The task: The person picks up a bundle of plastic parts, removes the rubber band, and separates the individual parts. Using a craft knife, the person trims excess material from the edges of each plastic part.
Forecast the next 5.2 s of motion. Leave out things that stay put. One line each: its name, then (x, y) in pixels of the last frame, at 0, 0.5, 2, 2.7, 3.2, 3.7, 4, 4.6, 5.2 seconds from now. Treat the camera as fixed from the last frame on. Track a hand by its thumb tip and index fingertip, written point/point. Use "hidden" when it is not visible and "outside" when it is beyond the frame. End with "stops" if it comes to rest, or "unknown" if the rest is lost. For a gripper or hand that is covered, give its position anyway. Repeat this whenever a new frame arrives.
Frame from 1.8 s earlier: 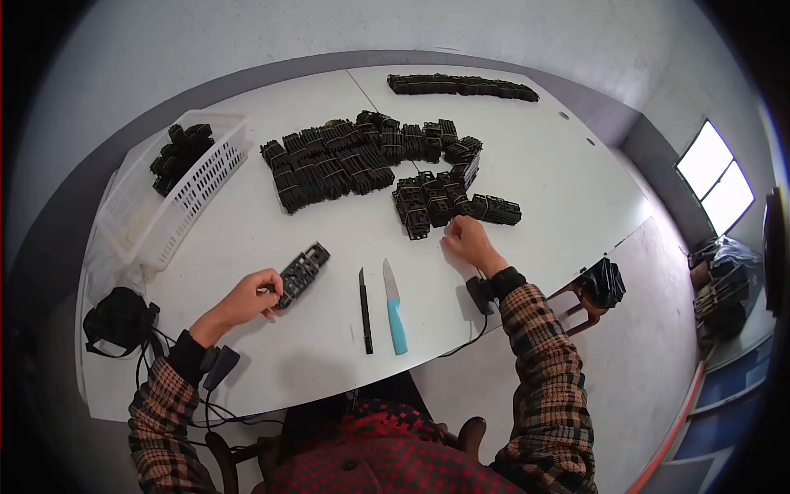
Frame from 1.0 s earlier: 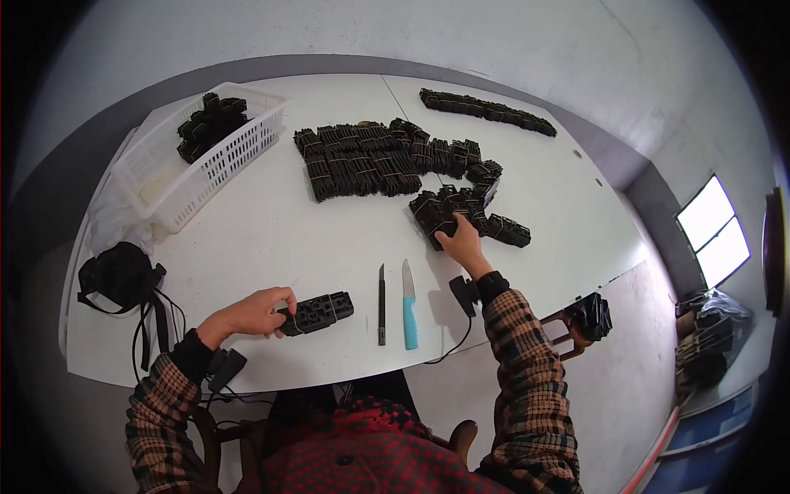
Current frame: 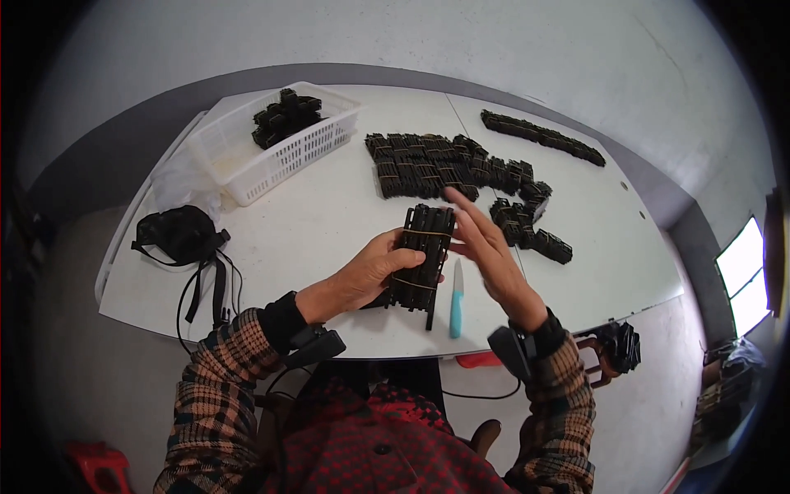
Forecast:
banded bundle of black plastic parts: (420, 258) (429, 270) (436, 250) (424, 235) (437, 249) (442, 266) (451, 268) (451, 279) (484, 269)
left hand: (423, 248)/(435, 241) (427, 259)/(442, 242) (438, 267)/(445, 230) (420, 254)/(427, 226) (453, 251)/(450, 228) (458, 243)/(456, 250) (464, 239)/(463, 254) (458, 251)/(463, 265) (484, 256)/(481, 271)
right hand: (455, 217)/(452, 190) (453, 247)/(444, 212) (437, 253)/(434, 216) (423, 242)/(424, 212) (442, 230)/(444, 205) (441, 272)/(442, 206) (454, 277)/(456, 196) (445, 329)/(466, 223) (468, 307)/(494, 229)

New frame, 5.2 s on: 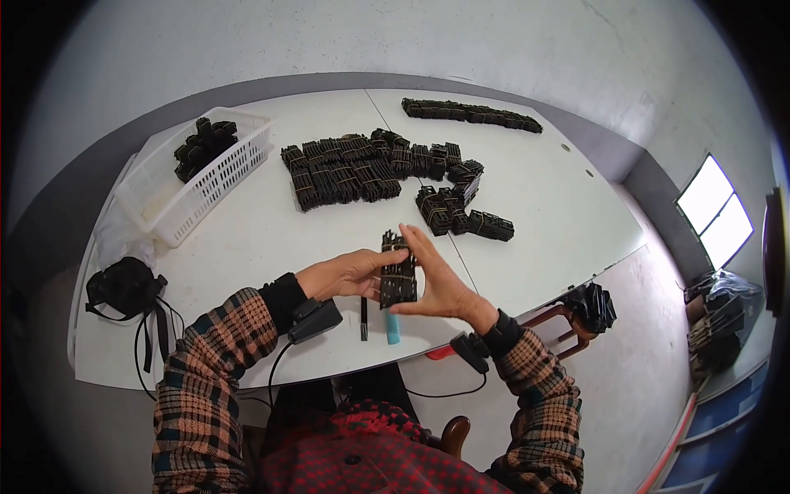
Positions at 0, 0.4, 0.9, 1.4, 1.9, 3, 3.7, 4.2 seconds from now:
banded bundle of black plastic parts: (397, 269) (407, 204) (411, 191) (415, 184) stops
banded bundle of black plastic parts: (433, 211) hidden hidden hidden (436, 199) (392, 213) (303, 253) (317, 241)
left hand: (403, 254)/(407, 267) (373, 238)/(370, 247) (358, 247)/(362, 250) (336, 241)/(342, 243) (330, 250)/(339, 251) (351, 235)/(355, 235) (310, 246)/(318, 229) (331, 254)/(324, 221)
right hand: (394, 310)/(404, 224) (409, 234)/(398, 179) (415, 212)/(408, 172) (419, 206)/(420, 169) (428, 216)/(443, 206) (399, 229)/(404, 211) (329, 285)/(332, 253) (320, 228)/(319, 207)

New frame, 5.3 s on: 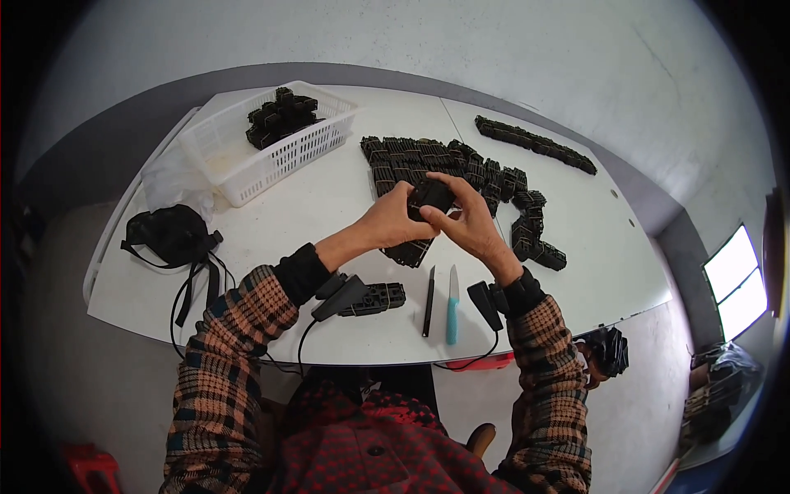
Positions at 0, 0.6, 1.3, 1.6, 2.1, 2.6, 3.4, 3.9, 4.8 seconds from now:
banded bundle of black plastic parts: (420, 221) (435, 206) (443, 206) (438, 187) (429, 191) (428, 209) (425, 214) (439, 227) hidden
left hand: (435, 232)/(415, 199) (419, 233)/(415, 180) (417, 232)/(418, 197) (417, 222)/(418, 190) (401, 222)/(406, 195) (411, 222)/(411, 195) (434, 220)/(427, 208) (436, 224)/(438, 233) (300, 230)/(308, 229)
right hand: (424, 216)/(430, 173) (429, 218)/(445, 172) (446, 202)/(456, 194) (441, 205)/(444, 206) (428, 217)/(430, 211) (440, 199)/(445, 203) (465, 195)/(469, 177) (471, 204)/(465, 196) (534, 193)/(536, 192)

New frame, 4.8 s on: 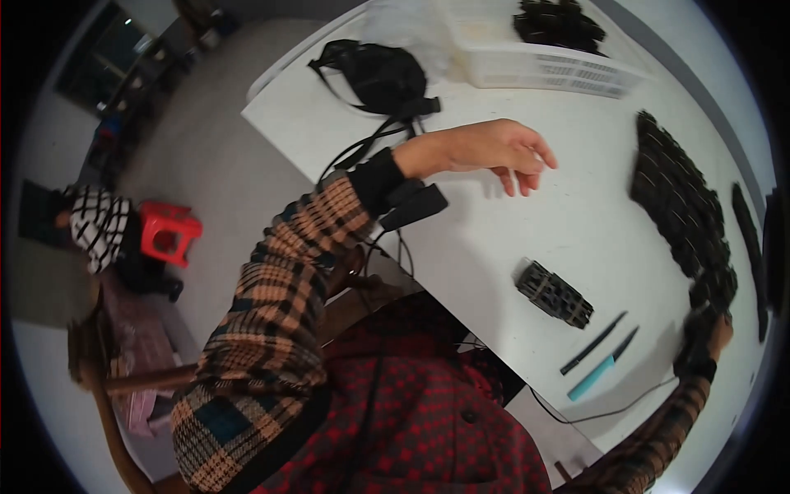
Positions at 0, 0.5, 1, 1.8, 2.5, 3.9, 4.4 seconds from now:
left hand: (544, 168)/(549, 170) (522, 143)/(531, 150) (428, 255)/(445, 248) (164, 402)/(186, 375) (325, 227)/(306, 215) (191, 262)/(210, 181) (193, 48)/(204, 42)
right hand: (723, 309)/(724, 309) (743, 330)/(748, 322) (634, 352)/(645, 324) (550, 411)/(557, 392) (411, 293)/(403, 241) (379, 104)/(393, 104) (495, 169)/(504, 169)

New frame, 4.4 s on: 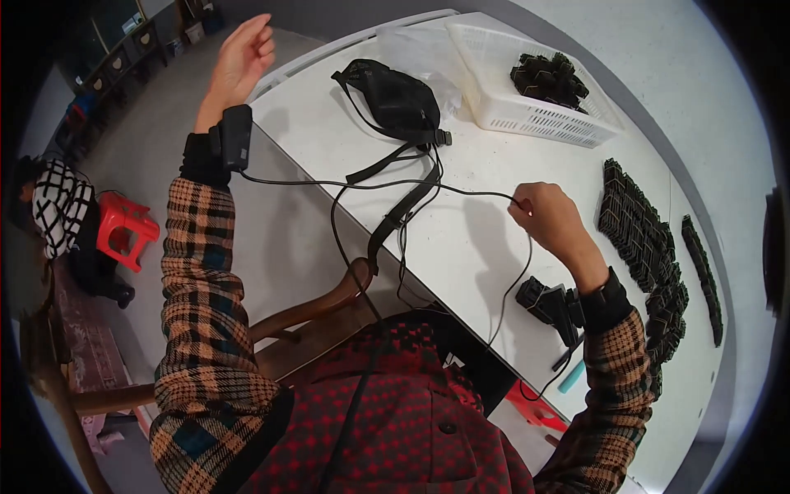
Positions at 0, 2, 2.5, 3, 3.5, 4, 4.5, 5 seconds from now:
left hand: (257, 21)/(267, 19) (602, 56)/(589, 55) (496, 163)/(515, 155) (430, 174)/(456, 170) (452, 193)/(457, 189) (445, 65)/(433, 76) (479, 103)/(483, 104) (491, 112)/(481, 101)

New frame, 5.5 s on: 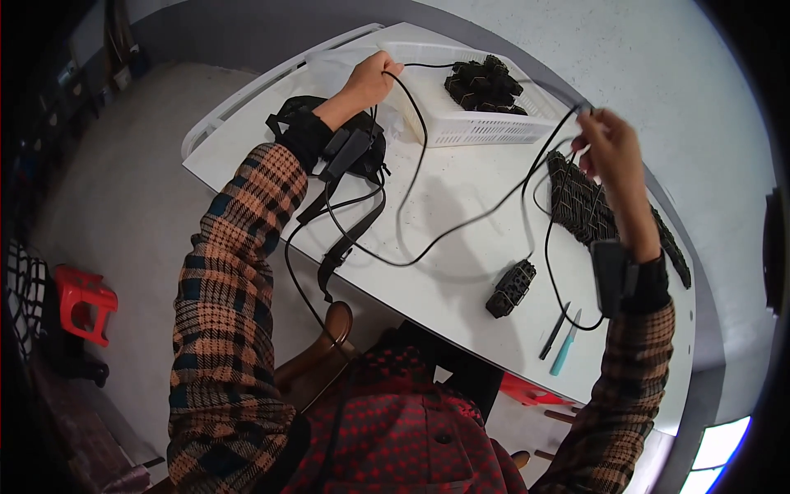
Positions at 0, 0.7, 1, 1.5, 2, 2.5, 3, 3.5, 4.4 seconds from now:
banded bundle of black plastic parts: (511, 288) (511, 288) (511, 288) (511, 288) (511, 288) (511, 288) (517, 292) (514, 291) (526, 293)
left hand: (403, 70)/(387, 75) (365, 101)/(370, 90) (355, 122)/(360, 106) (442, 154)/(477, 138) (498, 245)/(518, 242) (405, 204)/(432, 192) (384, 188)/(410, 172) (367, 184)/(388, 167) (466, 269)/(477, 266)
right hand: (575, 119)/(571, 128) (408, 353)/(423, 307) (469, 372)/(467, 343) (491, 349)/(510, 324) (427, 372)/(430, 356) (483, 341)/(488, 323) (500, 311)/(526, 282) (489, 306)/(512, 280) (511, 318)/(524, 295)

